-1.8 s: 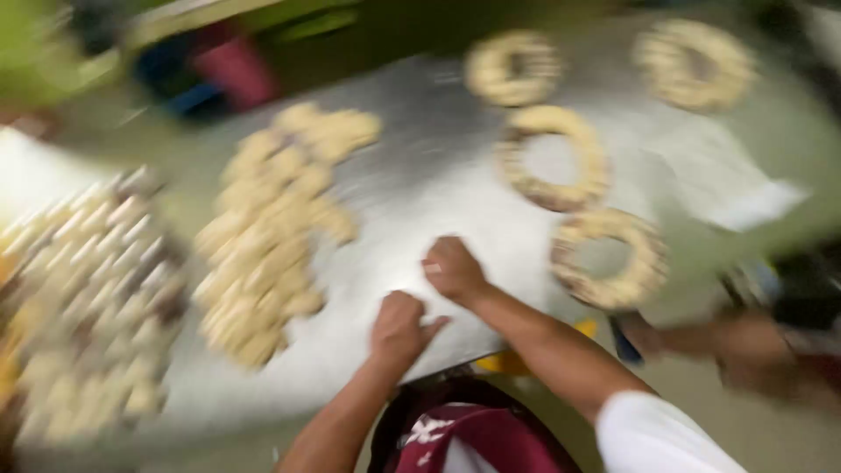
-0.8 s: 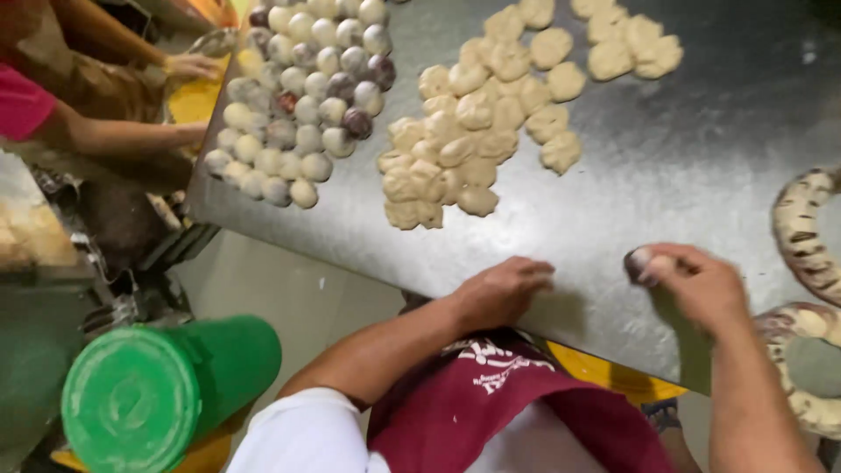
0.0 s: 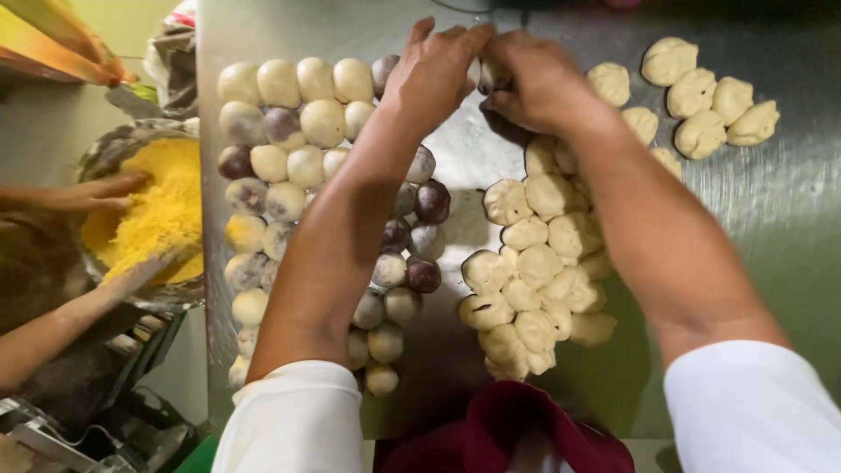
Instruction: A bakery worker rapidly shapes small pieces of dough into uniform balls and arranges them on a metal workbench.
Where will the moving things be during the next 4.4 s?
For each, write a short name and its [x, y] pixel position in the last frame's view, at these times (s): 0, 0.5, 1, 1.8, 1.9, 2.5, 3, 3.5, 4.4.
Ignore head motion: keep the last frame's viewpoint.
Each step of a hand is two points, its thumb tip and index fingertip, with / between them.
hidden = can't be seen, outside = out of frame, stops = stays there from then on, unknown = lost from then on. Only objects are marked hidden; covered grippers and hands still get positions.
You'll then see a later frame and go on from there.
purple-marbled dough piece: [607, 84] [598, 78] [775, 274] [745, 388] [757, 395] [734, 366] [735, 373] [758, 393] [780, 349]
grayish dough piece: hidden hidden [596, 130] [634, 395] [610, 368] [639, 410] [637, 402] [609, 425] [607, 382]
left hand: [459, 80]/[490, 29] [503, 107]/[535, 42] [592, 176]/[588, 148] [626, 381]/[638, 377] [612, 369]/[630, 347] [680, 428]/[656, 392] [680, 407]/[643, 386] [649, 424]/[618, 409] [655, 388]/[625, 374]
right hand: [494, 95]/[484, 45] [592, 88]/[595, 51] [792, 279]/[791, 236] [722, 377]/[736, 351] [734, 381]/[746, 360] [693, 348]/[709, 342] [700, 349]/[714, 349] [723, 368]/[732, 370] [740, 326]/[748, 330]

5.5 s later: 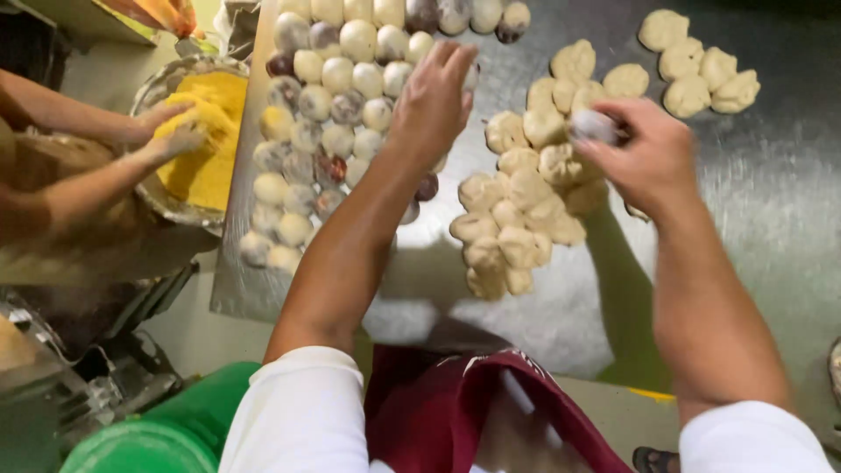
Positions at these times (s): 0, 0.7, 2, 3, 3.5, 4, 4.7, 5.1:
purple-marbled dough piece: [594, 129] hidden [474, 59] stops
grayish dough piece: [465, 76] hidden [444, 54] stops
purple-marbled dough piece: [736, 92] [735, 71] [734, 341] [729, 384] [732, 311] [725, 296] [718, 292] [744, 280]
grayish dough piece: hidden hidden [566, 95] [554, 327] [567, 289] [608, 300] [606, 292] [584, 265]
left hand: [469, 98]/[476, 56] [530, 52]/[530, 17] [602, 119]/[587, 101] [612, 341]/[592, 324] [625, 328]/[603, 310] [667, 327]/[629, 309] [662, 326]/[632, 313] [587, 277]/[605, 259]
right hand: [584, 149]/[595, 111] [704, 51]/[721, 29] [727, 340]/[735, 320] [710, 350]/[723, 355] [711, 306]/[726, 316] [703, 278]/[713, 288] [705, 290]/[708, 299] [744, 287]/[735, 258]

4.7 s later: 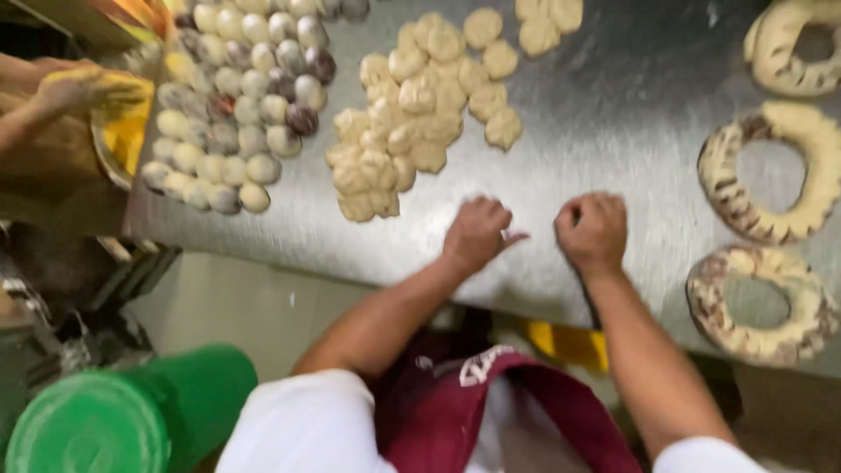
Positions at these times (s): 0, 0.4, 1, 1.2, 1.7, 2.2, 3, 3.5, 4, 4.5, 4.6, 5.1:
purple-marbled dough piece: [581, 221] [575, 192] [376, 16] [377, 18] stops
grayish dough piece: [482, 225] [439, 186] [328, 24] [330, 28] [338, 38] stops
grayish dough piece: [566, 13] [566, 13] [566, 13] [560, 15] [695, 176] [577, 263] [574, 244] [570, 236] [596, 235] [596, 214] [584, 228] [500, 25]
dark purple-marbled dough piece: outside outside outside outside outside [445, 259] [455, 244] [472, 239] [462, 245] [471, 225] [490, 243] outside
left hand: [524, 250]/[501, 240] [435, 192]/[448, 174] [343, 48]/[344, 7] [397, 14]/outside outside [486, 290]/[471, 260] [500, 261]/[477, 244] [511, 268]/[487, 251] [502, 268]/[477, 253] [514, 237]/[491, 233] [518, 251]/[498, 242] [408, 21]/outside
right hand: [572, 222]/[574, 229] [576, 200]/[573, 176] [388, 31]/outside [543, 6]/[544, 0] [691, 172]/[713, 153] [550, 253]/[572, 241] [560, 225]/[571, 234] [554, 223]/[564, 231] [581, 229]/[589, 228] [578, 212]/[581, 211] [567, 222]/[567, 215] [513, 71]/[518, 32]

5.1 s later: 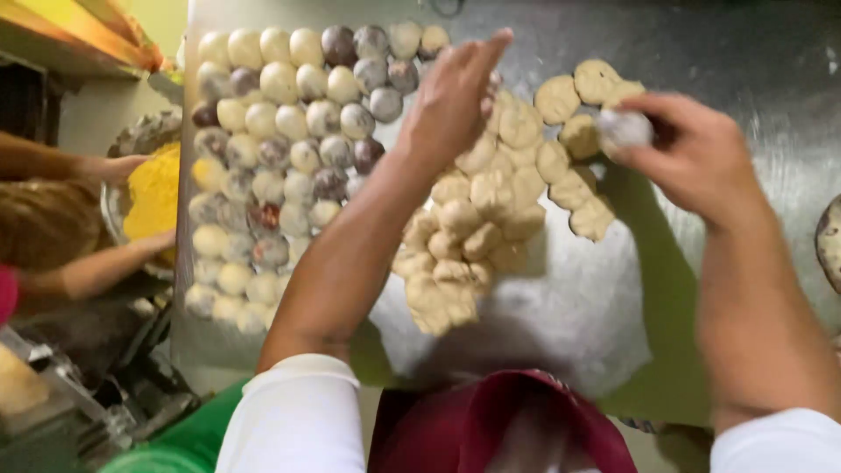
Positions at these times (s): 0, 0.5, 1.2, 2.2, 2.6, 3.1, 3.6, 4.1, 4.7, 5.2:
grayish dough piece: [624, 129] [499, 47] stops
dark purple-marbled dough piece: [488, 87] [471, 40] [463, 50] stops
cream dough piece: [627, 97] [681, 163] [763, 263] [686, 295] [698, 288] [636, 294] [652, 110] [565, 48] stops
cream dough piece: [595, 81] [595, 81] [694, 184] [507, 321] [545, 308] [570, 333] [552, 72] [529, 46] stops
grayish dough piece: [557, 99] [557, 99] [557, 99] [557, 99] [557, 99] [557, 99] [557, 99] [553, 99] [699, 269] [682, 387]
pale gray dough piece: hidden hidden hidden hidden hidden hidden hidden [499, 90] [500, 104] [556, 335]
left hand: [479, 95]/[509, 44] [473, 54]/outside [662, 192]/[694, 182] [569, 351]/[543, 330] [600, 344]/[572, 315] [609, 339]/[589, 335] [545, 99]/[573, 49] [539, 118]/[521, 86] [524, 135]/[522, 118] [559, 335]/[550, 339]
right hand: [616, 154]/[620, 105] [517, 67]/[517, 13] [742, 276]/[778, 263] [669, 293]/[680, 302] [684, 275]/[695, 283] [622, 285]/[625, 282] [656, 126]/[653, 90] [575, 91]/[586, 85] [702, 272]/[717, 232] [655, 387]/[679, 375]

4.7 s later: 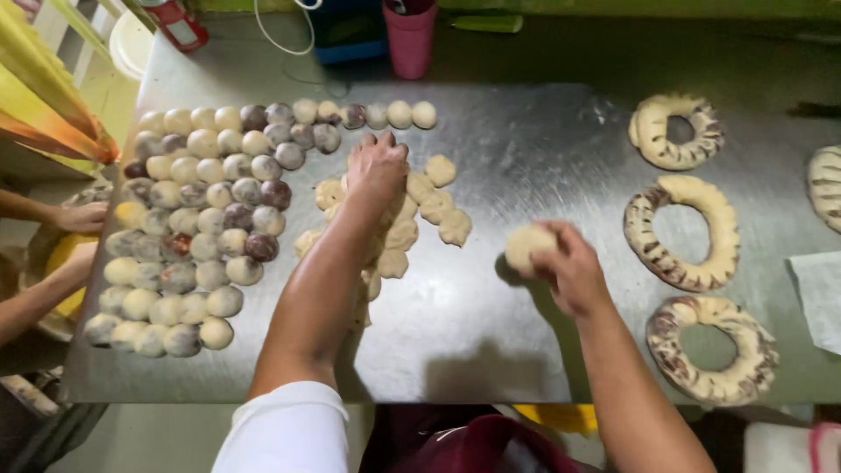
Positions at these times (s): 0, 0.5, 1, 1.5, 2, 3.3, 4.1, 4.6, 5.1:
grayish dough piece: [530, 248] [551, 361] [547, 343] [537, 321] [544, 315] [553, 249] [379, 123] [388, 154] [363, 131]
pale gray dough piece: [381, 151] [430, 312] [415, 345] [476, 334] [446, 335] [448, 271] [344, 137] [350, 142] [350, 142]
left hand: [404, 173]/[400, 160] [435, 317]/[426, 318] [468, 365]/[445, 349] [508, 352]/[485, 335] [473, 343]/[457, 334] [437, 281]/[450, 275] [330, 145]/[361, 131] [372, 192]/[366, 176] [341, 230]/[334, 204]
right hand: [535, 253]/[543, 225] [535, 368]/[551, 353] [528, 336]/[539, 334] [524, 307]/[537, 312] [527, 307]/[540, 306] [554, 260]/[549, 237] [386, 133]/[385, 115] [405, 149]/[397, 144] [373, 131]/[367, 112]

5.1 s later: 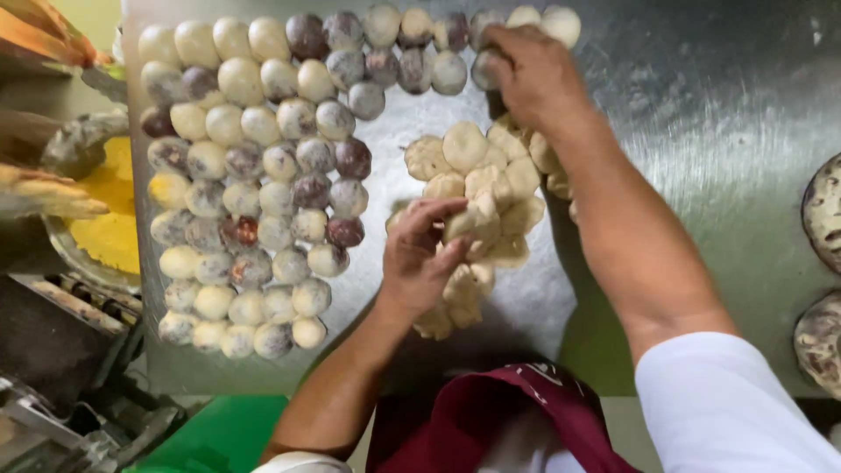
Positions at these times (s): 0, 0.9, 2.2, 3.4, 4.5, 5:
cream dough piece: hidden [803, 355] [699, 328] [703, 296] [556, 72] hidden
cream dough piece: [469, 223] [580, 361] [526, 342] [584, 299] [528, 66] hidden
cream dough piece: hidden [582, 127] [582, 127] [582, 127] [591, 140] [724, 271]
left hand: [477, 234]/[466, 196] [611, 382]/[591, 341] [581, 345]/[555, 332] [585, 314]/[603, 302] [556, 143]/[536, 114] [623, 277]/[634, 284]
right hand: [497, 64]/[491, 32] [810, 333]/[785, 307] [677, 303]/[690, 299] [694, 291]/[689, 270] [590, 150]/[590, 124] [728, 289]/[732, 258]

